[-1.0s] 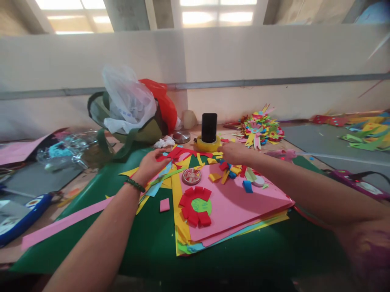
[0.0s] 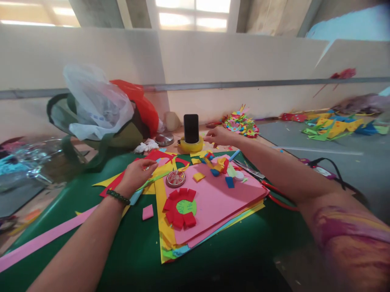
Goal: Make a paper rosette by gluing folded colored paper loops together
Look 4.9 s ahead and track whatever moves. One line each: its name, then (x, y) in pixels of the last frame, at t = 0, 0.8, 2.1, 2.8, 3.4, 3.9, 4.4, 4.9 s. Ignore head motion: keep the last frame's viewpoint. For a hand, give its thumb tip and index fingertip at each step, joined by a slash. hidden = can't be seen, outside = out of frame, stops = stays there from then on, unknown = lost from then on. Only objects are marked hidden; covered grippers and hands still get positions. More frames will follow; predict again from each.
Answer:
yellow paper strip: hidden hidden hidden (186, 176) (189, 171) (189, 167) (184, 178) (190, 173)
left hand: (158, 163)/(157, 167) (83, 148)/(104, 146) (147, 154)/(148, 159) (179, 154)/(180, 164) (193, 173)/(186, 176) (186, 173)/(184, 175) (188, 168)/(190, 181) (193, 177)/(190, 185)
right hand: (205, 138)/(207, 142) (191, 243)/(193, 244) unknown

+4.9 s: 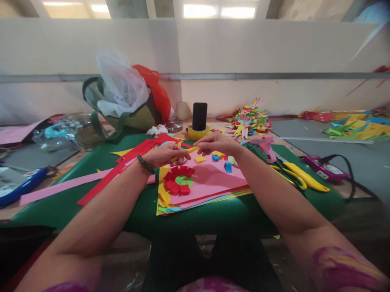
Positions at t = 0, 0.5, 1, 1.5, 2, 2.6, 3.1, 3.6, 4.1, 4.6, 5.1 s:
yellow paper strip: (190, 151) (187, 155) (189, 153) (191, 148) (192, 127) (175, 138) (171, 134) (174, 135) (177, 137) stops
scissors with red and yellow handles: (285, 174) (285, 174) (285, 174) (285, 174) (285, 174) (285, 174) (285, 174) (270, 173) (268, 173) (269, 175) (275, 182)
left hand: (192, 153)/(189, 161) (195, 153)/(192, 161) (198, 155)/(193, 163) (191, 155)/(186, 159) (179, 133)/(177, 135) (191, 138)/(186, 143) (189, 140)/(185, 142) (189, 143)/(189, 144) (191, 144)/(188, 145) stops
right hand: (194, 146)/(193, 147) (191, 150)/(195, 151) (192, 150)/(194, 150) (196, 145)/(196, 143) (203, 129)/(206, 128) (186, 142)/(192, 138) (201, 165)/(199, 159) (277, 184)/(270, 179) (280, 181)/(275, 173) (279, 184)/(269, 170) (283, 191)/(275, 174)

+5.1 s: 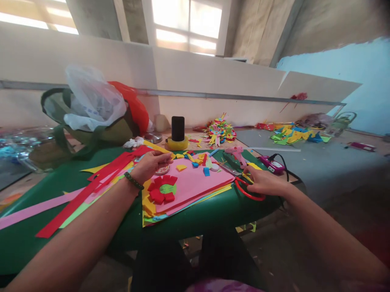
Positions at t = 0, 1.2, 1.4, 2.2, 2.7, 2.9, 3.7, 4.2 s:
yellow paper strip: (159, 149) (165, 152) stops
scissors with red and yellow handles: (243, 179) (214, 192) (212, 192) (209, 195) (209, 194) (208, 193) (209, 194) (211, 196)
left hand: (173, 156)/(170, 156) (183, 156)/(181, 160) (185, 157)/(183, 162) (188, 159)/(185, 166) (188, 158)/(185, 165) (188, 158)/(185, 164) (188, 160)/(186, 165) (187, 162)/(186, 166)
right hand: (248, 185)/(242, 173) (210, 212)/(206, 184) (207, 215)/(205, 186) (207, 215)/(204, 188) (212, 215)/(203, 188) (216, 215)/(203, 188) (213, 212)/(204, 190) (204, 210)/(206, 193)

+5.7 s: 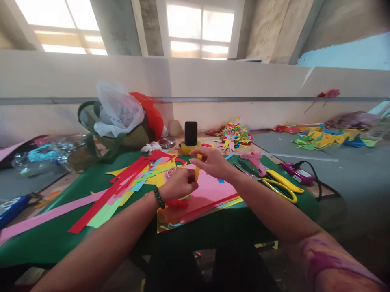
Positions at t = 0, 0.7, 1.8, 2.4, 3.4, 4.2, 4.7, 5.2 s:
yellow paper strip: (197, 168) (199, 167) (206, 181) (204, 187) stops
left hand: (196, 184)/(191, 184) (201, 166)/(197, 172) (210, 206)/(204, 203) (203, 181)/(203, 181) (149, 150)/(148, 154) (137, 176)/(131, 173) (142, 178)/(138, 176) (144, 171)/(136, 171)
right hand: (190, 160)/(189, 155) (192, 159)/(190, 153) (206, 174)/(204, 170) (205, 151)/(208, 151) (208, 152)/(209, 149) (201, 158)/(202, 158) (201, 161)/(200, 161) (200, 163)/(199, 163)

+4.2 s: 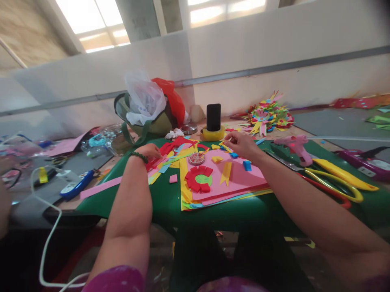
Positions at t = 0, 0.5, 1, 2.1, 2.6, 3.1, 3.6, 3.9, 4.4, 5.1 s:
long pink paper strip: (102, 187) (102, 187) (102, 187) (157, 128) (152, 112) (157, 124) (162, 137) (197, 142) (198, 140) (204, 136)
left hand: (162, 159)/(157, 157) (167, 162)/(163, 159) (168, 155)/(162, 155) (154, 127)/(156, 128) (138, 113)/(141, 115) unknown
right hand: (224, 142)/(225, 142) (224, 146)/(223, 146) (222, 148)/(222, 148) (221, 149)/(220, 148) (219, 142)/(221, 144) (217, 144)/(218, 145) (211, 142)/(212, 140) (198, 155)/(198, 147) (205, 149)/(200, 142) (205, 143)/(220, 152)

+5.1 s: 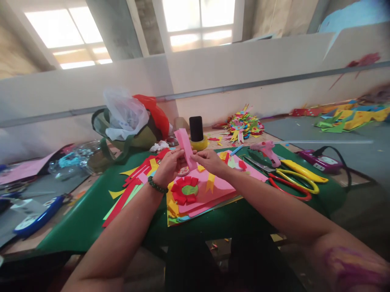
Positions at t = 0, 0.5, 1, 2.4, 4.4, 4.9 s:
long pink paper strip: (186, 148) (187, 152) (196, 165) (201, 143) hidden (183, 171)
left hand: (188, 150)/(191, 150) (189, 142)/(193, 152) (207, 163)/(201, 173) (190, 150)/(182, 155) unknown
right hand: (188, 155)/(203, 162) (188, 160)/(204, 166) (197, 146)/(203, 141) (214, 132)/(223, 128) (288, 182)/(281, 170) unknown

